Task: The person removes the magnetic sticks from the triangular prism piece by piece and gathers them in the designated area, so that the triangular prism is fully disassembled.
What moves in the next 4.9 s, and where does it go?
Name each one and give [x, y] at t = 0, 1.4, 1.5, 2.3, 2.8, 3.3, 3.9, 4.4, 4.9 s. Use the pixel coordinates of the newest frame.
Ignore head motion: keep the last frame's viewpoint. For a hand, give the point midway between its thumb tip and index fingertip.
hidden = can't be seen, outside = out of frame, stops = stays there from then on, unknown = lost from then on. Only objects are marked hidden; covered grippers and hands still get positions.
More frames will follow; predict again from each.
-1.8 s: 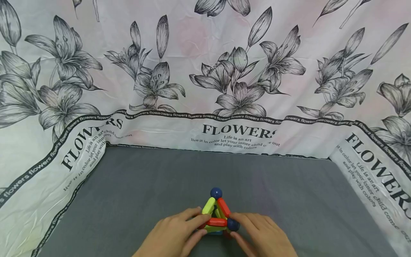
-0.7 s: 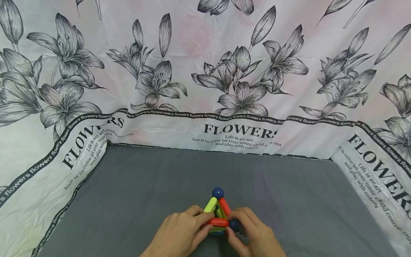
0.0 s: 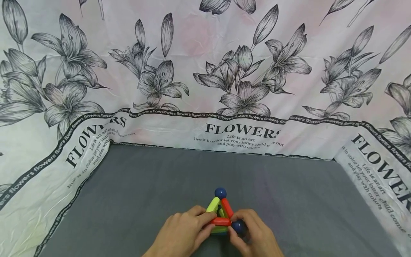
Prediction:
blue magnetic ball: [239, 227] [273, 188] [273, 183] [269, 161] stops
right hand: [232, 224] [271, 186] [270, 182] [270, 160] [268, 159] [263, 162] [247, 215] [234, 236] [237, 233]

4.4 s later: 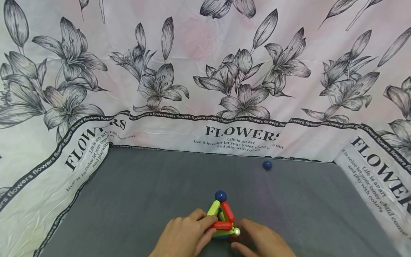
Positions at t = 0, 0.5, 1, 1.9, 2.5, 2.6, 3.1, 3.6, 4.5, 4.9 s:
short lime-green magnetic stick: [237, 232] [241, 233] [244, 233] [244, 234] [246, 230] [248, 224] [251, 190] [248, 167] [247, 163] [246, 163]
right hand: [235, 240] [237, 236] [242, 235] [241, 238] [244, 234] [246, 228] [252, 191] [252, 167] [251, 162] [250, 162]

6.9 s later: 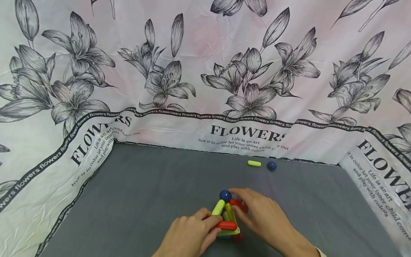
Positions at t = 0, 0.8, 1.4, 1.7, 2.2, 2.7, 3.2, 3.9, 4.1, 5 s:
short red magnetic stick: [238, 205] [238, 197] [245, 187] [249, 181] [252, 173] [251, 171] [251, 170] [255, 170] stops
right hand: [233, 200] [237, 199] [246, 187] [252, 181] [255, 174] [255, 171] [255, 169] [250, 173] [243, 183] [227, 227]

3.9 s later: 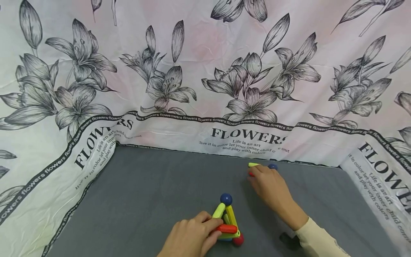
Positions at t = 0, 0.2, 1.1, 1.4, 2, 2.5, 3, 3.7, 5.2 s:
short red magnetic stick: [227, 228] [227, 228] [227, 228] [227, 228] [224, 228] [221, 228] [233, 216] [248, 201] [254, 182]
magnetic stick-and-ball prism structure: [225, 221] [225, 221] [224, 215] [225, 214] [225, 212] [224, 210] [226, 212] [226, 222] [226, 222]
right hand: [251, 175] [243, 186] [228, 230] [227, 230] [221, 231] [219, 230] [220, 233] [247, 204] [258, 183]

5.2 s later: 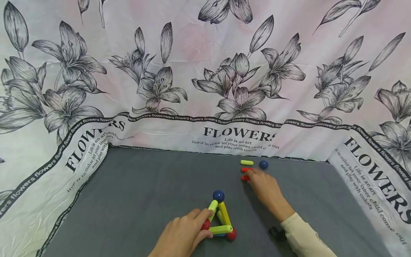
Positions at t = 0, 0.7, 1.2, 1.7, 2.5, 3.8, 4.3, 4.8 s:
long lime-green magnetic stick: [220, 230] [220, 230] [220, 230] [216, 229] [212, 241] [209, 241] [221, 243] [255, 203]
right hand: [250, 179] [249, 179] [234, 196] [221, 229] [217, 248] [218, 246] [221, 243] [254, 202]

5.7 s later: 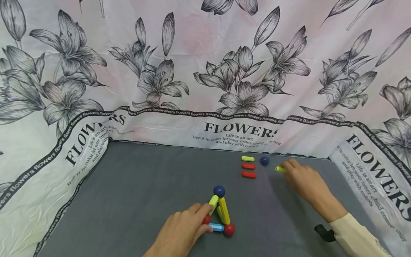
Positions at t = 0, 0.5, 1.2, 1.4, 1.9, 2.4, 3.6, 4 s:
magnetic stick-and-ball prism structure: [218, 214] [218, 214] [218, 214] [217, 215] [218, 215] [218, 215] [213, 220] [213, 221]
left hand: [217, 221] [217, 220] [217, 220] [217, 220] [216, 220] [215, 218] [207, 204] [207, 205]
right hand: [284, 170] [283, 162] [282, 161] [282, 160] [255, 168] [223, 197] [229, 212] [229, 213]

